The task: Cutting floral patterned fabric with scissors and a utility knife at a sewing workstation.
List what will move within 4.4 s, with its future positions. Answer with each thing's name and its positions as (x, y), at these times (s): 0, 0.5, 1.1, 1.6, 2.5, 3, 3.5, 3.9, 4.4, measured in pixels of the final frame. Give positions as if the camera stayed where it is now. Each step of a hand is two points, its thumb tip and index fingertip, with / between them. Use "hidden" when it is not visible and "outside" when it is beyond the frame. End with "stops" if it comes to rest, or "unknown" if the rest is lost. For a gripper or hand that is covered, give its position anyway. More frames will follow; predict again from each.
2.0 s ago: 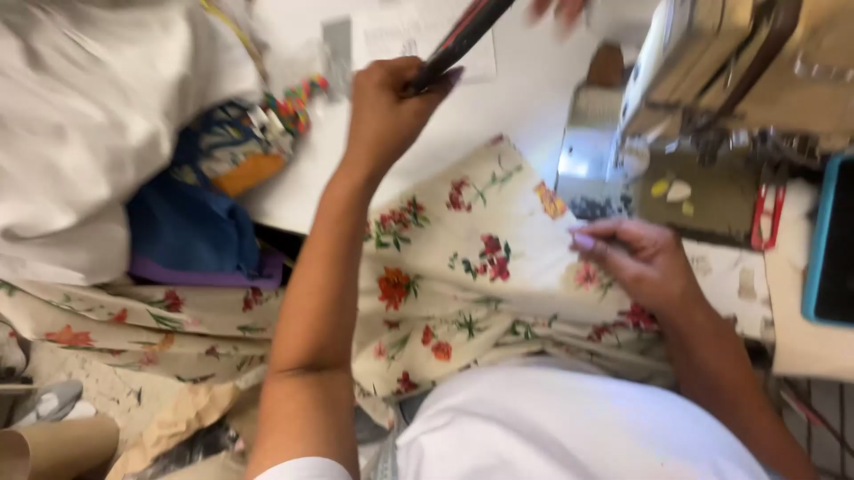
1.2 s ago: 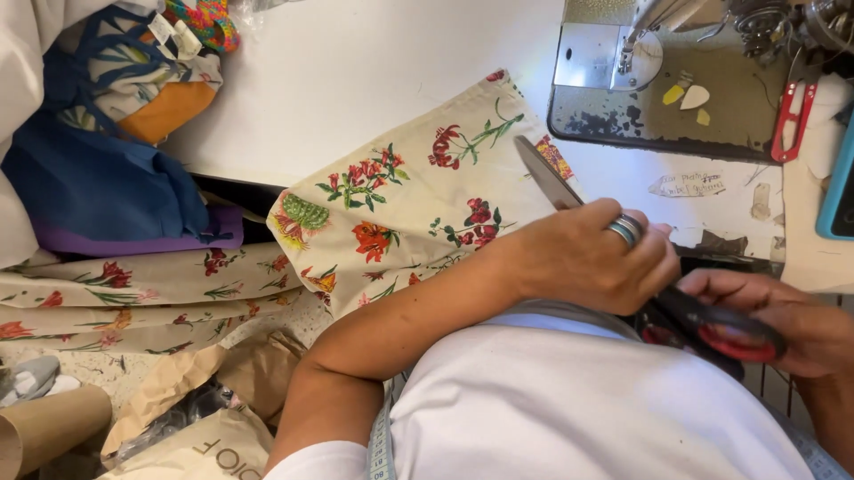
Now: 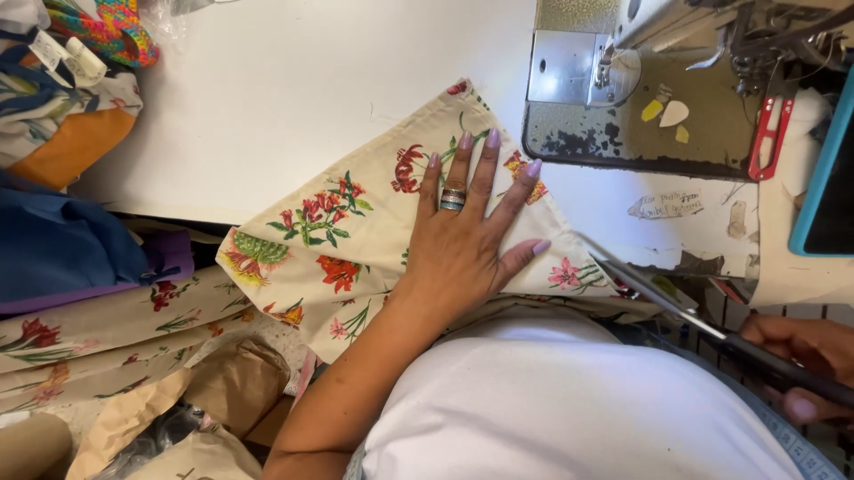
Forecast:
black and red handled scissors: (727, 341) (670, 289) (678, 281) (696, 277) (678, 234) (672, 223) (718, 234) (696, 224) (683, 199)
cream floral fabric: (394, 233) (373, 247) (377, 243) (379, 244) (407, 225) (404, 224) (398, 252) (406, 255) (394, 252)
left hand: (544, 242)/(535, 164) (537, 240)/(462, 127) (553, 231)/(459, 122) (552, 230)/(460, 120) (482, 228)/(391, 115) (483, 228)/(390, 116) (513, 243)/(434, 120) (513, 236)/(440, 124) (376, 187)/(374, 176)
right hand: (790, 403)/(741, 375) (691, 339)/(691, 332) (689, 337)/(697, 325) (719, 336)/(746, 323) (696, 291)/(726, 276) (700, 283)/(725, 261) (744, 291)/(786, 268) (723, 279)/(761, 258) (712, 258)/(746, 231)

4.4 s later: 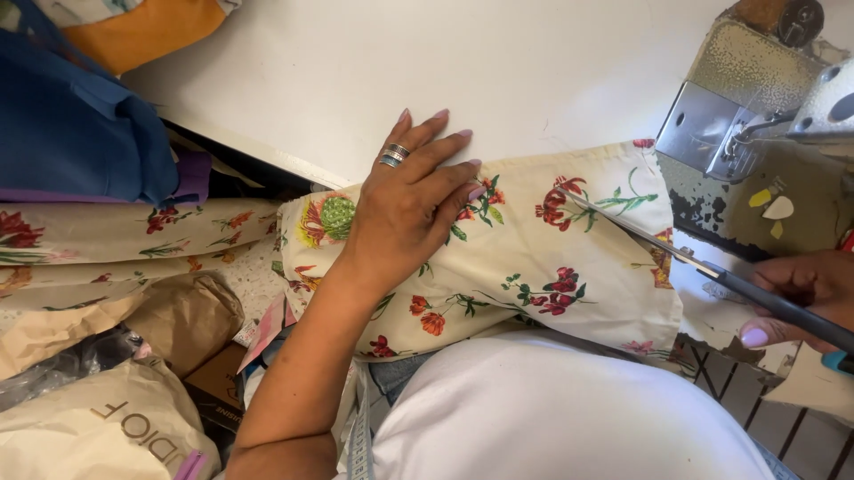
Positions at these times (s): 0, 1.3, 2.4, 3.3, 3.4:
black and red handled scissors: (723, 276) (685, 233) (687, 243) (668, 239) (666, 239)
cream floral fabric: (480, 260) (467, 287) (475, 301) (470, 317) (481, 309)
left hand: (476, 183)/(478, 170) (512, 205)/(502, 180) (515, 255)/(551, 129) (567, 248)/(571, 219) (562, 242)/(572, 221)
right hand: (734, 339)/(773, 324) (692, 307)/(757, 261) (685, 325)/(775, 295) unknown

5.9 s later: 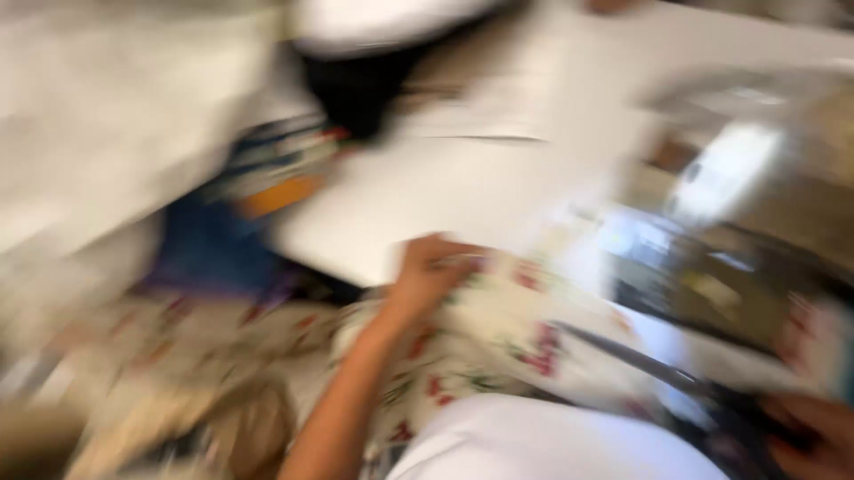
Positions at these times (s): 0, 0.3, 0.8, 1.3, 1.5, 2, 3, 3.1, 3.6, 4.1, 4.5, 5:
black and red handled scissors: (707, 393) outside outside hidden hidden hidden hidden hidden hidden hidden hidden hidden
cream floral fabric: (480, 340) (494, 315) (498, 333) (480, 339) (496, 341) (485, 325) (488, 328) (492, 328) (495, 340) (477, 326) (461, 311) (464, 319)
white garment in clear plastic bag: (387, 19) (387, 19) (387, 19) (387, 19) (387, 19) (387, 19) (387, 19) (387, 19) (387, 19) (387, 19) outside outside
left hand: (480, 263)/(485, 252) (470, 263)/(467, 243) (463, 269)/(460, 244) (481, 264)/(490, 251) (494, 274)/(513, 278) (468, 254)/(466, 227) (526, 203)/(531, 193) (527, 199)/(533, 189) (555, 205)/(555, 193) (501, 104)/(501, 96) (415, 19)/(398, 21) (360, 38)/(377, 33)
right hand: (774, 470)/(763, 427) outside (853, 390)/outside (683, 364)/(711, 309) (573, 335)/(590, 264) (493, 271)/(499, 269) (497, 286)/(519, 274) (494, 288)/(522, 277) (492, 309)/(548, 290) (500, 273)/(531, 285) (497, 270)/(520, 282) (498, 267)/(526, 279)

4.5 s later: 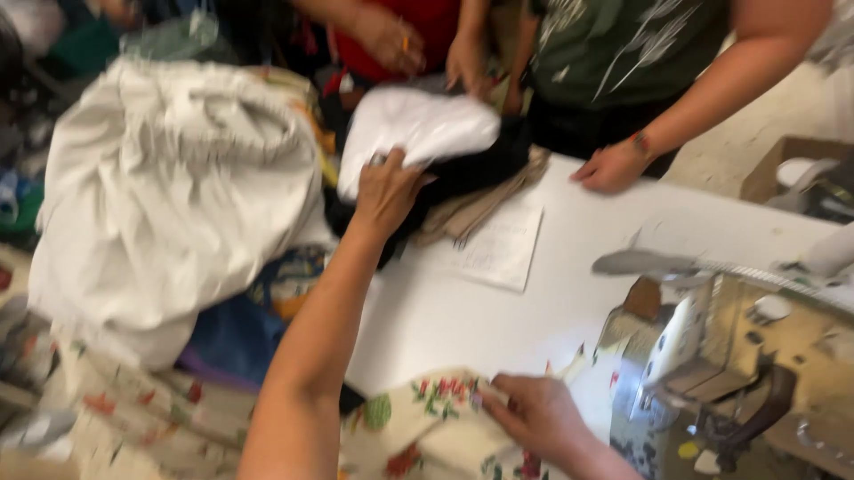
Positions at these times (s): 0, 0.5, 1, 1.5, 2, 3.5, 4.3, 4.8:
cream floral fabric: (440, 433) (443, 444) (445, 450) (445, 451) (456, 445) (458, 457) stops
white garment in clear plastic bag: (416, 131) (407, 141) (410, 152) (410, 162) (419, 179) (443, 265) stops
left hand: (429, 175)/(416, 176) (384, 186)/(397, 185) (397, 217)/(403, 213) (398, 217)/(404, 227) (433, 267)/(436, 275) (450, 198)/(418, 172) (462, 200)/(428, 170) (452, 194)/(434, 167)

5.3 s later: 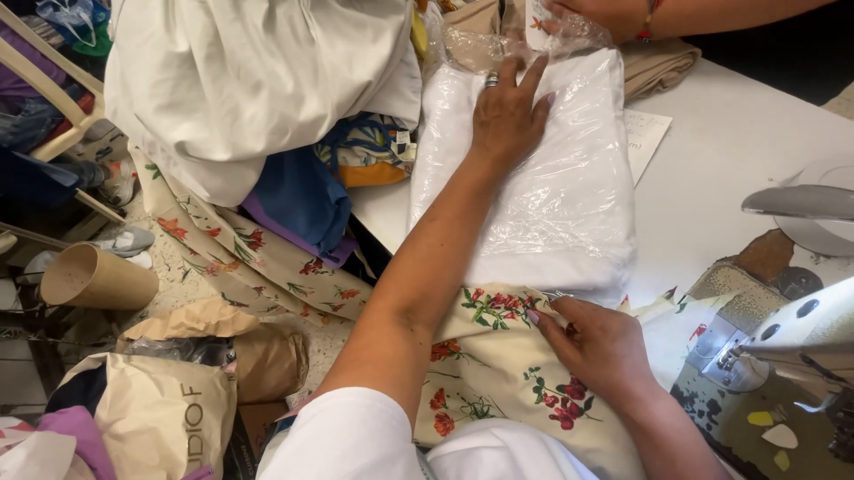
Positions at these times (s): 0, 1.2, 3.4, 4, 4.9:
cream floral fabric: (500, 367) (498, 359) (472, 290) (503, 376) (517, 463)
white garment in clear plastic bag: (527, 173) (522, 175) (501, 73) stops
small floral fabric scrap: (674, 331) (674, 331) (674, 331) (674, 331) outside
left hand: (550, 96)/(542, 59) (543, 97)/(533, 100) outside (523, 330)/(527, 301) (504, 383)/(501, 384)
right hand: (538, 316)/(558, 330) (537, 315)/(560, 330) (540, 315)/(556, 320) (543, 316)/(551, 316) outside

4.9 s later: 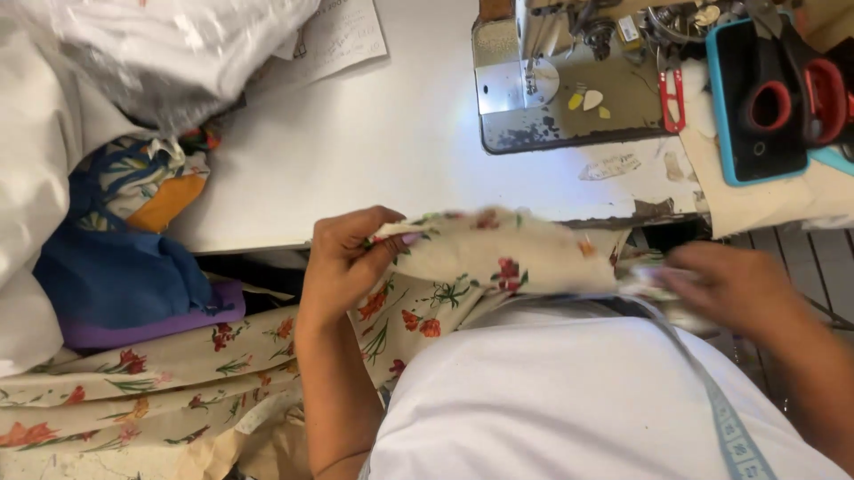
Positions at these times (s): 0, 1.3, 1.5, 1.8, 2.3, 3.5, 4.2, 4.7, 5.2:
cream floral fabric: (467, 273) (527, 193) (500, 198) (474, 213) (459, 218) (490, 300) (470, 224) (497, 223) (518, 169)
left hand: (409, 234)/(408, 236) (439, 163)/(428, 170) (417, 148)/(414, 150) (413, 144)/(411, 140) (414, 155)/(402, 150) (360, 279)/(343, 262) (382, 190)/(375, 180) (386, 181)/(357, 155) (668, 188)/(672, 162)
right hand: (663, 279)/(673, 270) (587, 85)/(589, 103) (584, 78)/(600, 12) (584, 112)/(576, 87) (492, 142)/(493, 111) (627, 272)/(624, 257) (566, 144)/(545, 129) (826, 132)/(820, 120) (843, 133)/outside

